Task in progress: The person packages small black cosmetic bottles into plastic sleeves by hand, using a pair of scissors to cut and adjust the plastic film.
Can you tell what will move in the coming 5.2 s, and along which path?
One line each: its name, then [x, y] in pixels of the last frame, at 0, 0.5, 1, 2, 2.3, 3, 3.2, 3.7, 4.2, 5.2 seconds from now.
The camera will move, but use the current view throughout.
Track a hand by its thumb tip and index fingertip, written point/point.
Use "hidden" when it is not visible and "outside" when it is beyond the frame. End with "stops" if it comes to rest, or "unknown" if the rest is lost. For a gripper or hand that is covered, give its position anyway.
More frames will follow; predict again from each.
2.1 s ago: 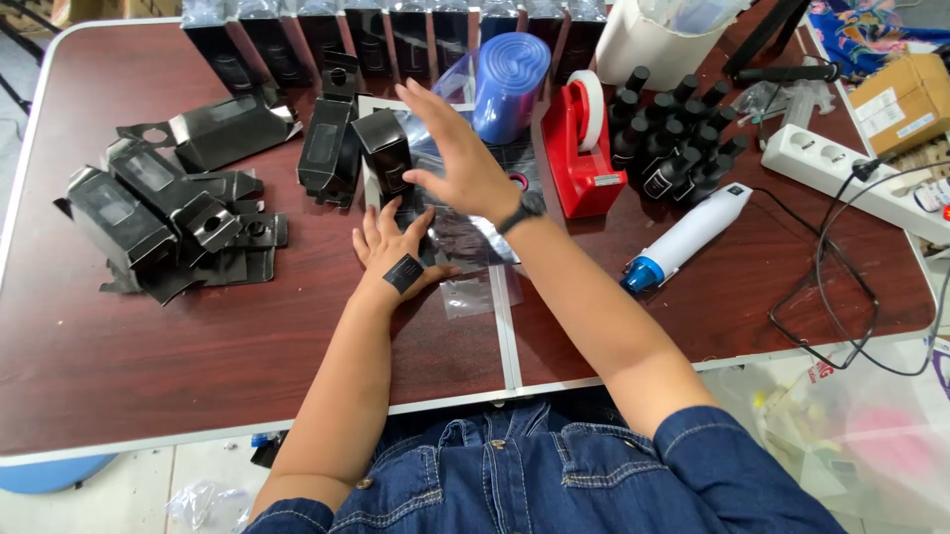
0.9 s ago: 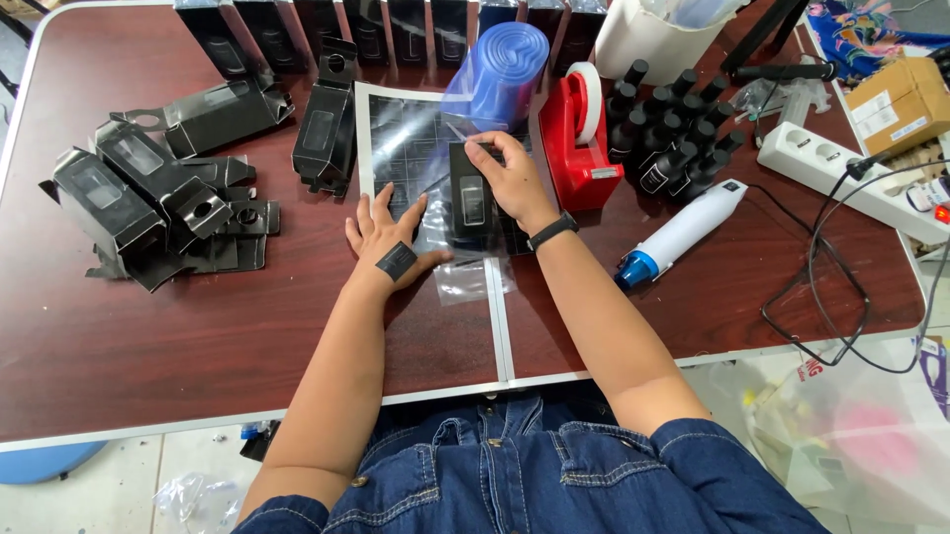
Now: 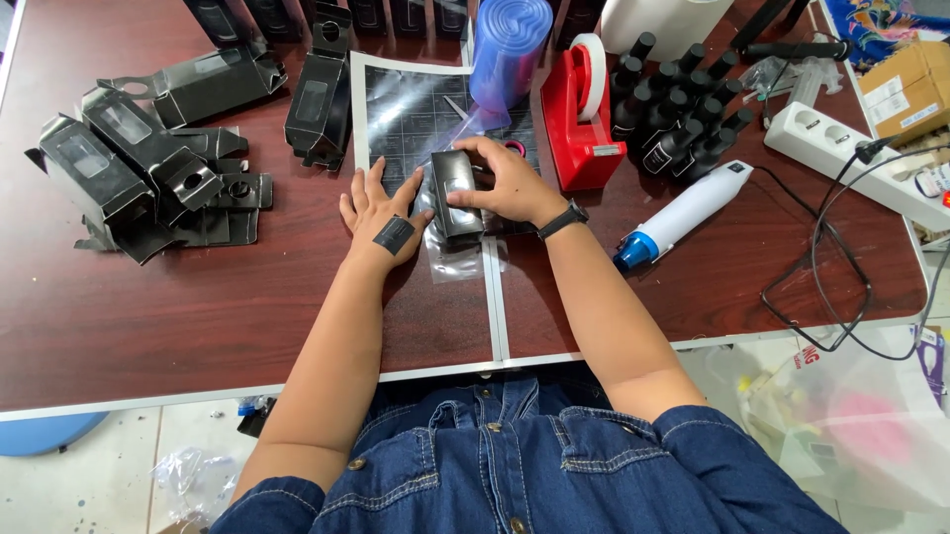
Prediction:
clear plastic film sleeve: [459, 258] [456, 264] [455, 264] [457, 264] [444, 248] [445, 252] [445, 252] [447, 256] [455, 265] [454, 236]
pink and black scissors: [482, 131] [482, 131] [482, 131] [482, 131] [482, 131] [482, 131] [482, 131] [482, 131] [482, 131] [496, 116]
left hand: [429, 216]/[419, 174] [428, 216]/[418, 174] [428, 215]/[417, 173] [436, 250]/[417, 158] [459, 271]/[428, 168] [469, 283]/[419, 180] [470, 283]/[416, 179] [470, 284]/[415, 180] [389, 214]/[410, 169] [421, 163]/[416, 140]
right hand: [448, 197]/[454, 144] [447, 218]/[455, 162] [449, 223]/[456, 167] [476, 164]/[479, 146] [473, 173]/[475, 157] [474, 171]/[475, 161] [465, 187]/[469, 157] [461, 188]/[465, 161] [462, 187]/[467, 158] [495, 150]/[497, 136]

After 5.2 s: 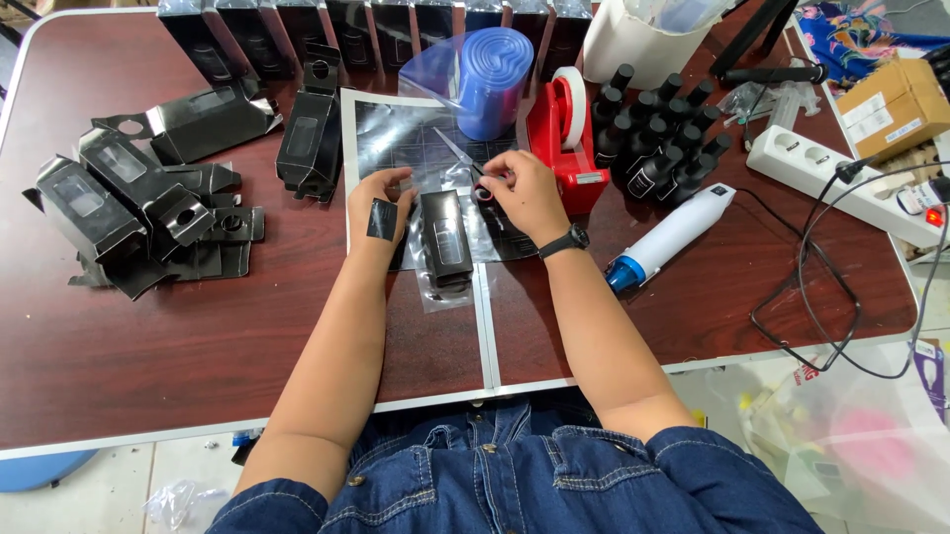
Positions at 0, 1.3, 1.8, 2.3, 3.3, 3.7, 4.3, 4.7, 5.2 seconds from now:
closed black cosmetic box: [445, 237] [445, 237] [445, 237] [434, 237] [435, 239] [487, 174] [519, 132] stops
clear plastic film sleeve: [445, 264] [446, 262] [441, 259] [436, 259] [438, 263] [429, 243] [422, 247] [418, 253] [413, 254]
pink and black scissors: [469, 163] [488, 157] [478, 169] [469, 170] stops
left hand: [411, 193]/[406, 172] [415, 205]/[409, 186] [404, 196]/[398, 181] [409, 187]/[397, 178] [395, 174]/[396, 177] [389, 175]/[390, 176] [389, 180]/[390, 184] [387, 183]/[387, 192] [388, 188]/[388, 189]
right hand: [483, 180]/[485, 167] [503, 178]/[511, 176] [502, 197]/[515, 192] [439, 193]/[453, 191] [429, 210]/[441, 190] [495, 162]/[512, 110] [524, 141]/[533, 92] [531, 144]/[539, 92] [502, 197]/[506, 183]

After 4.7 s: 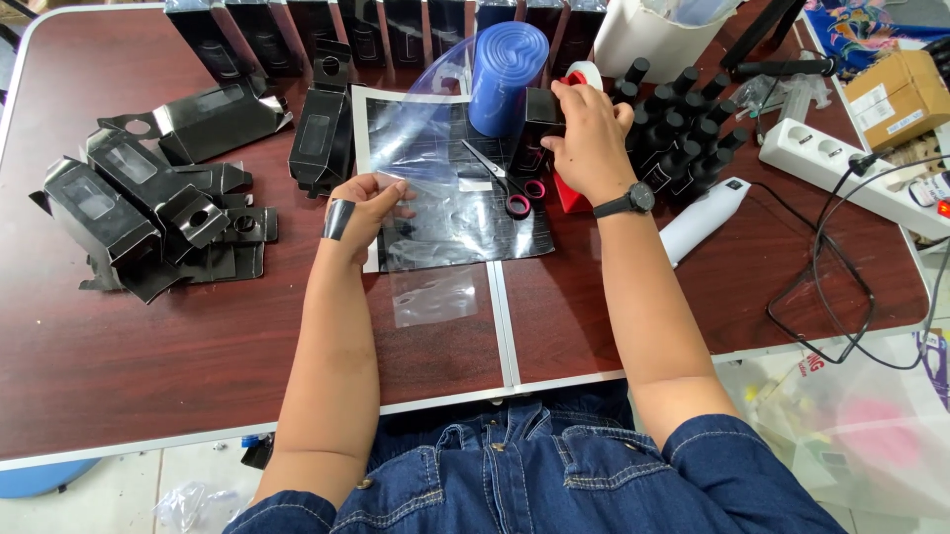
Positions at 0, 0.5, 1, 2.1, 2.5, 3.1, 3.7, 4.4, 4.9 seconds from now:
clear plastic film sleeve: [435, 252] [430, 254] [426, 255] [406, 261] stops
pink and black scissors: [502, 177] [496, 174] [496, 178] [502, 241] [504, 251] [488, 245] [480, 241] stops
left hand: [404, 183]/[404, 191] [405, 187]/[404, 189] [411, 193]/[410, 189] [398, 199]/[397, 199] [413, 212]/[398, 201] [417, 217]/[398, 199] stops
right hand: [547, 140]/[555, 87] [517, 194]/[521, 180] [521, 199]/[533, 193] [525, 271]/[521, 243] [530, 275]/[531, 254] [512, 269]/[510, 246] [505, 266]/[503, 242] [504, 261]/[502, 232] [506, 259]/[503, 232]

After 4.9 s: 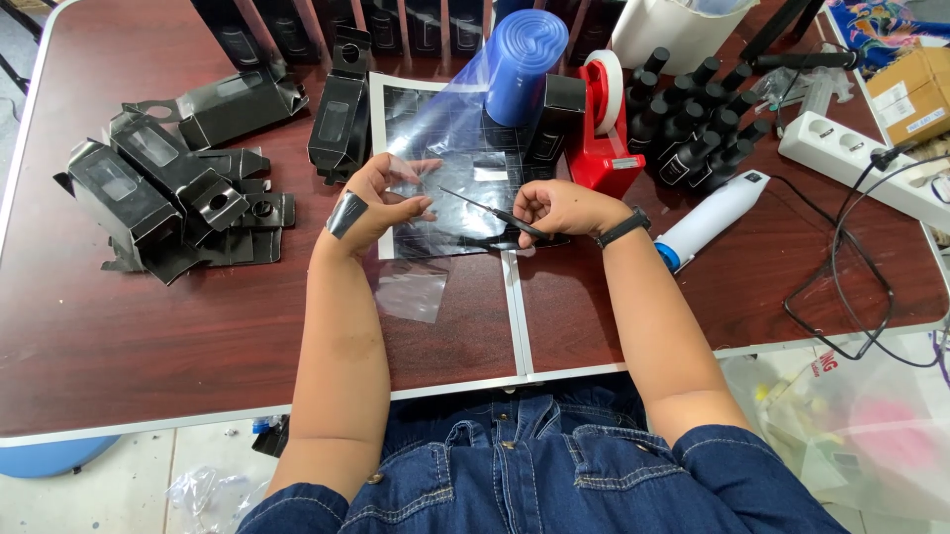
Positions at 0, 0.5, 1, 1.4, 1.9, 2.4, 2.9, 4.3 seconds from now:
pink and black scissors: [499, 215] [498, 214] [499, 213] [497, 211] [491, 211] [490, 211] [489, 209] [476, 207]
left hand: [437, 200]/[420, 177] [435, 202]/[418, 178] [435, 204]/[419, 180] [432, 203]/[416, 180] [435, 202]/[418, 178] [435, 202]/[416, 178] [435, 202]/[416, 177] [426, 207]/[416, 159]
right hand: [519, 246]/[517, 220] [517, 247]/[517, 220] [518, 248]/[518, 222] [519, 246]/[518, 219] [512, 242]/[510, 217] [511, 239]/[510, 217] [512, 238]/[510, 218] [498, 244]/[497, 217]

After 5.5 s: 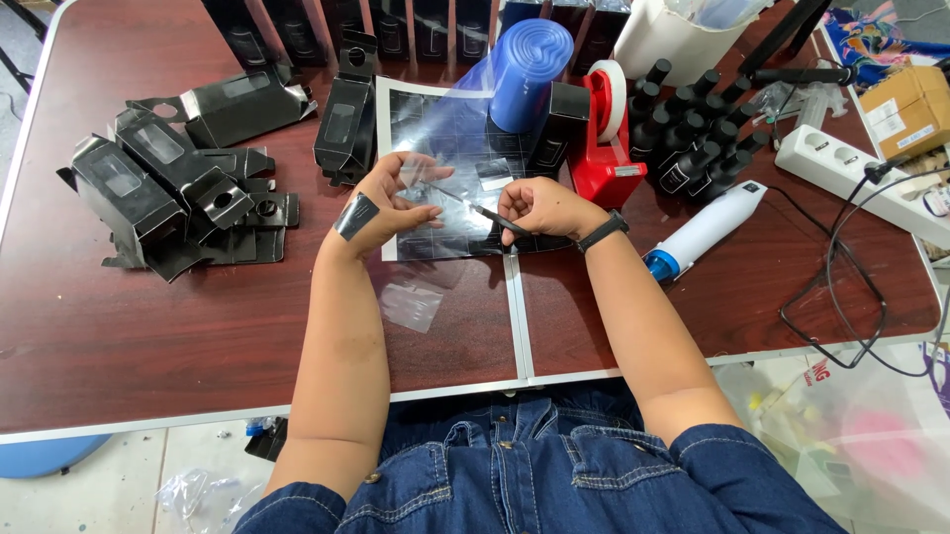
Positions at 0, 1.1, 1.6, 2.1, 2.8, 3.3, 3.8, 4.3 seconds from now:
clear plastic film sleeve: [427, 255] [429, 258] [432, 260] [433, 260] [433, 260] [428, 260] [432, 227] [435, 211]
pink and black scissors: [477, 208] [478, 209] [474, 208] [474, 208] [474, 208] [488, 209] [528, 220] [524, 212]
left hand: [438, 214]/[430, 165] [445, 216]/[437, 166] [449, 220]/[444, 171] [448, 221]/[443, 171] [450, 221]/[446, 174] [444, 223]/[442, 172] [394, 168]/[388, 153] [402, 166]/[393, 146]
right hand: [498, 243]/[499, 219] [495, 242]/[497, 218] [492, 241]/[495, 217] [489, 242]/[492, 218] [488, 241]/[492, 219] [497, 237]/[500, 219] [558, 215]/[554, 206] [543, 145]/[554, 76]

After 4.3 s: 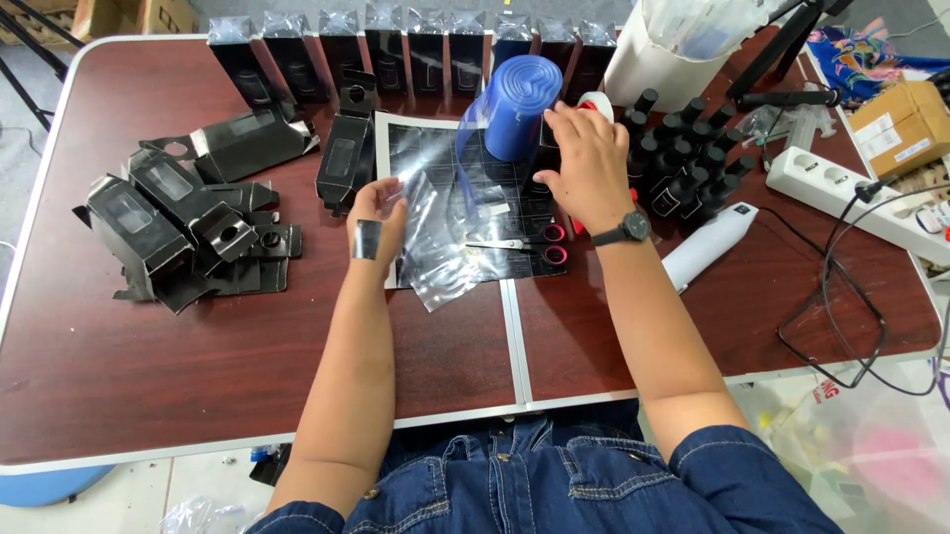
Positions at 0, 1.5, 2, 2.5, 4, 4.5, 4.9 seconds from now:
closed black cosmetic box: [549, 151] [463, 255] [463, 255] [463, 255] [463, 255] [464, 227] [450, 228]
clear plastic film sleeve: [436, 243] [437, 239] [439, 237] [440, 235] [436, 237] [447, 264] [430, 254]
left hand: [404, 201]/[396, 183] [438, 247]/[413, 200] [437, 242]/[417, 200] [437, 242]/[418, 200] [439, 240]/[412, 198] [433, 233]/[406, 198] [395, 195]/[383, 173]
right hand: [538, 179]/[546, 115] [471, 202]/[478, 189] [565, 107]/[564, 109] [586, 70]/[571, 81] [481, 283]/[453, 182] [448, 243]/[476, 187] [441, 254]/[460, 206]

